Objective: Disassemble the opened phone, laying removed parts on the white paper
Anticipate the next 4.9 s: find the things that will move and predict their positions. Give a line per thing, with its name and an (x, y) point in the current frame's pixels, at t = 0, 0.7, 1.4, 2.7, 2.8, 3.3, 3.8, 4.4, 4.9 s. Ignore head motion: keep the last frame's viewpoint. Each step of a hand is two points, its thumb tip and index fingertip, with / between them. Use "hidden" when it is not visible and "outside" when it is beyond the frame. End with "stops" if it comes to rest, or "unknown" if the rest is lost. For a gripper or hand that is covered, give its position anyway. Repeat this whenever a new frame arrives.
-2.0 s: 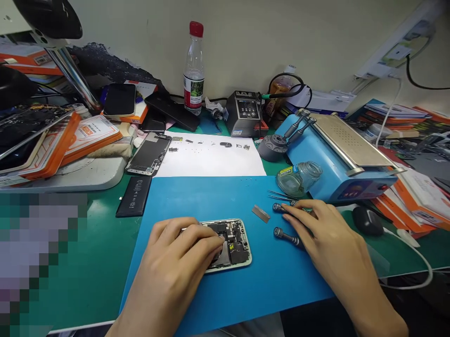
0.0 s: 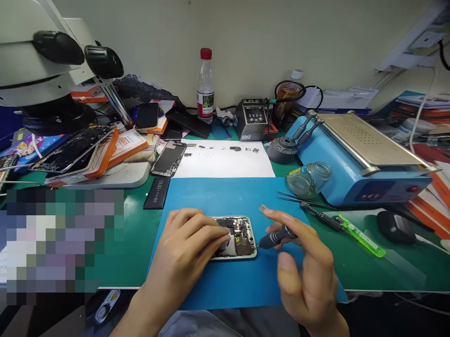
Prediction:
dark gray precision screwdriver: (276, 238) (297, 246) (320, 234) (252, 240) (252, 241) (259, 231) (249, 191) (239, 205) (214, 168)
small black phone module: (244, 247) (244, 247) (244, 247) (243, 245) (242, 245) (246, 241) (226, 196) (225, 207) (204, 167)
left hand: (223, 234)/(229, 236) (250, 250)/(253, 257) (225, 158)/(221, 165) (202, 197)/(204, 204) (199, 199)/(201, 206) (197, 197)/(200, 204) (195, 197)/(197, 203) (182, 195)/(184, 200) (177, 195)/(179, 201)
right hand: (275, 246)/(282, 218) (286, 247)/(305, 220) (315, 229)/(332, 205) (246, 241)/(245, 241) (247, 241)/(247, 244) (248, 231)/(248, 242) (231, 193)/(230, 197) (234, 205)/(232, 208) (206, 173)/(208, 167)

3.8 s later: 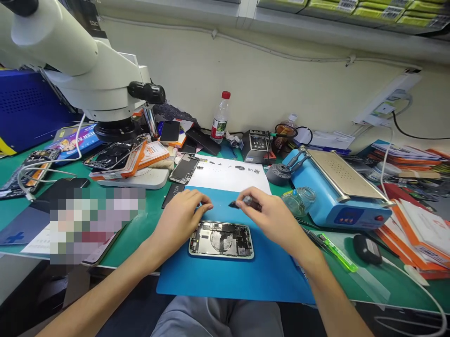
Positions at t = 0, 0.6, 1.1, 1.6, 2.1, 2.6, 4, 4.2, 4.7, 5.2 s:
dark gray precision screwdriver: (252, 202) (242, 214) (222, 181) (202, 171) (266, 188) (284, 235) (274, 235) stops
small black phone module: (233, 204) (230, 214) (215, 180) (197, 174) stops
left hand: (206, 204)/(207, 208) (196, 200)/(197, 205) (191, 200)/(191, 206) (189, 198)/(189, 204) (189, 185)/(188, 189) (201, 176)/(198, 168) (196, 174)/(198, 177) (194, 173)/(198, 178) (197, 173)/(198, 177) (194, 168)/(197, 172)
right hand: (237, 203)/(235, 207) (237, 214)/(235, 216) (215, 185)/(217, 180) (198, 181)/(200, 171) (248, 182)/(245, 185) (266, 218)/(260, 214) (257, 226)/(254, 219) stops

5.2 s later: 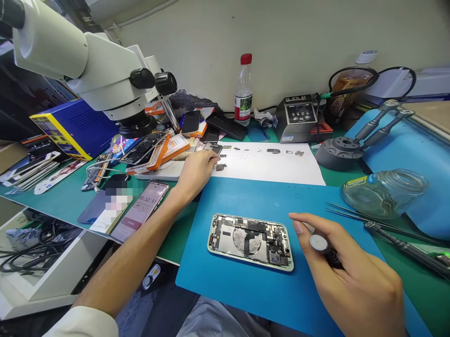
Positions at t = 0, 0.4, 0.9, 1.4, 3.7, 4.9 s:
opened white phone chassis: (250, 242) (250, 242) (250, 242) (250, 242) (284, 287) (267, 253)
dark gray precision screwdriver: (326, 250) (325, 249) (325, 249) (328, 248) (425, 282) (425, 282)
left hand: (215, 158)/(219, 162) (217, 163)/(218, 161) (218, 165)/(220, 164) (218, 163)/(219, 159) outside (244, 273)/(245, 225)
right hand: (296, 230)/(291, 220) (300, 229)/(292, 221) (301, 230)/(291, 221) (304, 231)/(294, 221) (317, 300)/(335, 262) (252, 252)/(246, 251)

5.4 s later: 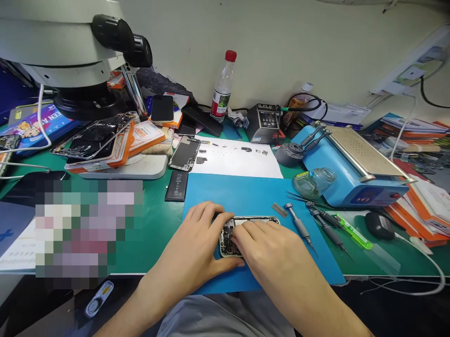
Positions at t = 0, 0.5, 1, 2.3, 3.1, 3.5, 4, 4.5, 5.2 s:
left hand: (235, 254)/(234, 220) (236, 251)/(234, 217) (231, 249)/(232, 222) (233, 236)/(236, 212) (232, 224)/(232, 211) (231, 222)/(231, 211) (232, 224)/(232, 210) (225, 214)/(228, 206) (223, 216)/(227, 204)
right hand: (250, 237)/(241, 245) (253, 243)/(239, 246) (248, 243)/(236, 250) (254, 234)/(250, 244) (244, 234)/(241, 243) (245, 240)/(237, 243) (242, 233)/(238, 231) (239, 232)/(234, 225) (241, 232)/(234, 225)

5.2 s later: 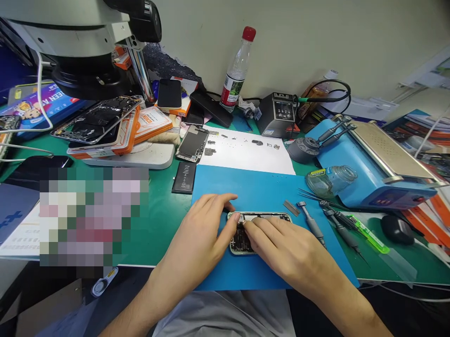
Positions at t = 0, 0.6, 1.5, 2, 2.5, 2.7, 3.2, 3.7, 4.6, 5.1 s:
black component with flex cable: hidden hidden hidden hidden (240, 226) (240, 227) (258, 210) (265, 209) (234, 187) (223, 148)
left hand: (234, 213)/(239, 200) (229, 210)/(239, 201) (219, 215)/(238, 205) (226, 212)/(237, 214) (225, 213)/(238, 215) (226, 213)/(237, 215) (221, 207)/(233, 202) (248, 227)/(250, 206) (226, 188)/(233, 173) (231, 151)/(225, 140)
right hand: (253, 230)/(246, 223) (251, 230)/(245, 226) (251, 212)/(239, 218) (253, 215)/(242, 219) (245, 237)/(242, 220) (251, 232)/(244, 223) (272, 207)/(267, 212) (285, 203)/(279, 225) (326, 226)/(292, 204) (317, 232)/(296, 215)

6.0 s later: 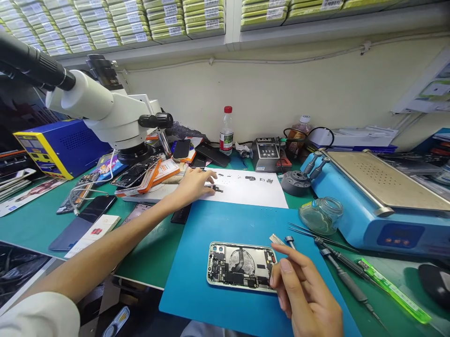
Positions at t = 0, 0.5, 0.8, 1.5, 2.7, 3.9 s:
opened white phone chassis: (243, 268) (243, 268) (243, 267) (231, 300) (234, 293) (232, 289)
left hand: (217, 188)/(215, 178) (189, 248)/(176, 272) (196, 284)/(184, 306) (201, 288)/(204, 277) (203, 263)/(215, 257) (204, 262)/(212, 258)
right hand: (284, 256)/(271, 244) (264, 268)/(261, 239) (240, 282)/(245, 240) (261, 295)/(251, 265) (228, 247)/(221, 252) (217, 244)/(214, 247)

